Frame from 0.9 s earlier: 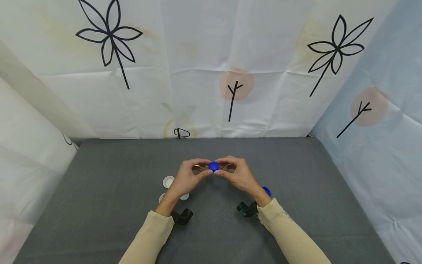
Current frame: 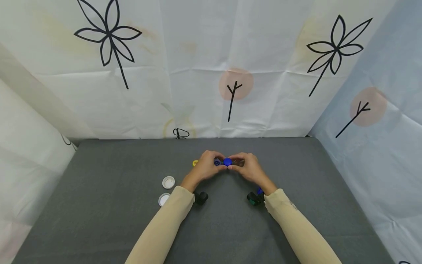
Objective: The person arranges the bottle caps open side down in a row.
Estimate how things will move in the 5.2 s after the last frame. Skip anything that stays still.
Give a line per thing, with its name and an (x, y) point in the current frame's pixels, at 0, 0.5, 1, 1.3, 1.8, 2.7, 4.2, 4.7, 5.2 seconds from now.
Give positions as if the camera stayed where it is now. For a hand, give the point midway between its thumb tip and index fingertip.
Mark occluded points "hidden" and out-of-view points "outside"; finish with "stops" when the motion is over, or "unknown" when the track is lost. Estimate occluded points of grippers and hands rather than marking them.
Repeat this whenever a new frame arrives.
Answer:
large dark blue bottle cap: (260, 191) (260, 191) (260, 191) (260, 191) (260, 191) (260, 191) (226, 180) (212, 176) (211, 176)
left hand: (226, 164) (226, 163) (225, 165) (225, 164) (236, 172) (256, 193) (222, 181) (208, 177) (206, 176)
right hand: (228, 164) (227, 164) (227, 165) (227, 165) (243, 173) (263, 195) (225, 182) (212, 178) (211, 178)

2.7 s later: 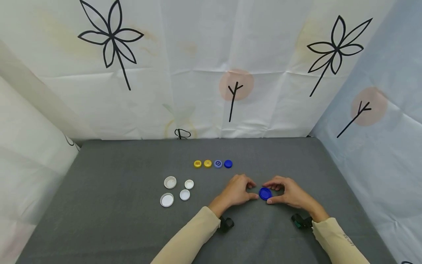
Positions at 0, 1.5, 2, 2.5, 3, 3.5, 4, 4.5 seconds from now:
large dark blue bottle cap: (265, 194) (227, 180) (213, 176) stops
left hand: (257, 193) (223, 180) (209, 176) (207, 176) (208, 176) (208, 173) stops
right hand: (264, 195) (226, 182) (213, 178) (212, 178) (215, 174) stops

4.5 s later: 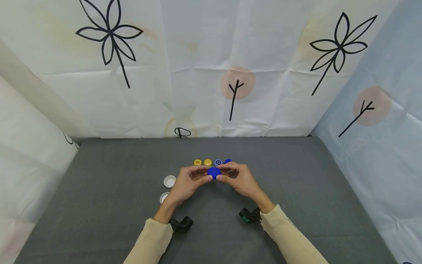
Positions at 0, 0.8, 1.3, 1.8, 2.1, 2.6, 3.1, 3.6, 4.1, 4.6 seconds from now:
large dark blue bottle cap: (214, 173) (218, 174) (235, 165) (243, 162) stops
left hand: (211, 174) (216, 176) (232, 167) (240, 161) (239, 162) (238, 163) (220, 161) (195, 173) (186, 183) (186, 185)
right hand: (215, 174) (219, 175) (235, 167) (244, 163) (243, 163) (242, 164) (235, 165) (209, 178) (193, 184) (189, 185)

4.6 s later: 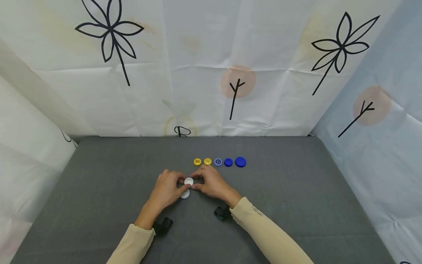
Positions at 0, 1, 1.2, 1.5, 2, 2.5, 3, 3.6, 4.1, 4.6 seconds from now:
small white bottle cap with fine print: (189, 182) (204, 174) (208, 174) (212, 173) (213, 174) (214, 172) (214, 171) (211, 174) (211, 174) (206, 172)
left hand: (186, 185) (203, 177) (206, 177) (210, 176) (211, 175) (210, 174) (211, 172) (211, 175) (212, 177) (206, 175)
right hand: (189, 184) (203, 177) (207, 177) (212, 175) (215, 175) (215, 173) (214, 173) (212, 175) stops

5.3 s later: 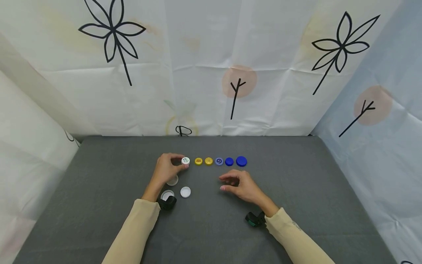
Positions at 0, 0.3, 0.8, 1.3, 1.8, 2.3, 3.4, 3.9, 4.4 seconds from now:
white bottle cap with green logo: (185, 192) (185, 192) (185, 192) (185, 192) (185, 192) (185, 192) (192, 188) (207, 180) (213, 177)
left hand: (185, 162) (185, 162) (185, 163) (183, 172) (184, 192) (184, 196) (191, 191) (205, 182) (210, 179)
right hand: (219, 185) (222, 187) (223, 190) (222, 192) (217, 191) (198, 194) (192, 190) (205, 181) (213, 179)

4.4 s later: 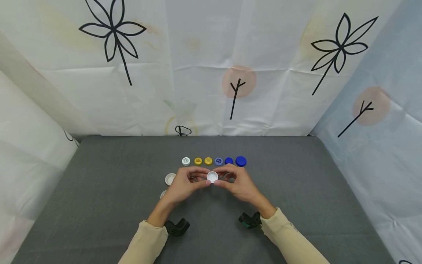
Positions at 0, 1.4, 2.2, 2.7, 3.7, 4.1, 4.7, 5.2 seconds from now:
white bottle cap with green logo: (212, 177) (213, 176) (177, 159) (174, 161) stops
large off-white bottle cap: (170, 179) (170, 179) (170, 179) (170, 179) (170, 179) (172, 178) (186, 177) (208, 174)
left hand: (210, 179) (212, 179) (176, 161) (171, 162) (167, 176) (168, 181) (184, 179) (207, 177)
right hand: (212, 178) (214, 177) (215, 187) (215, 189) (178, 181) (172, 182) (187, 179) (209, 177)

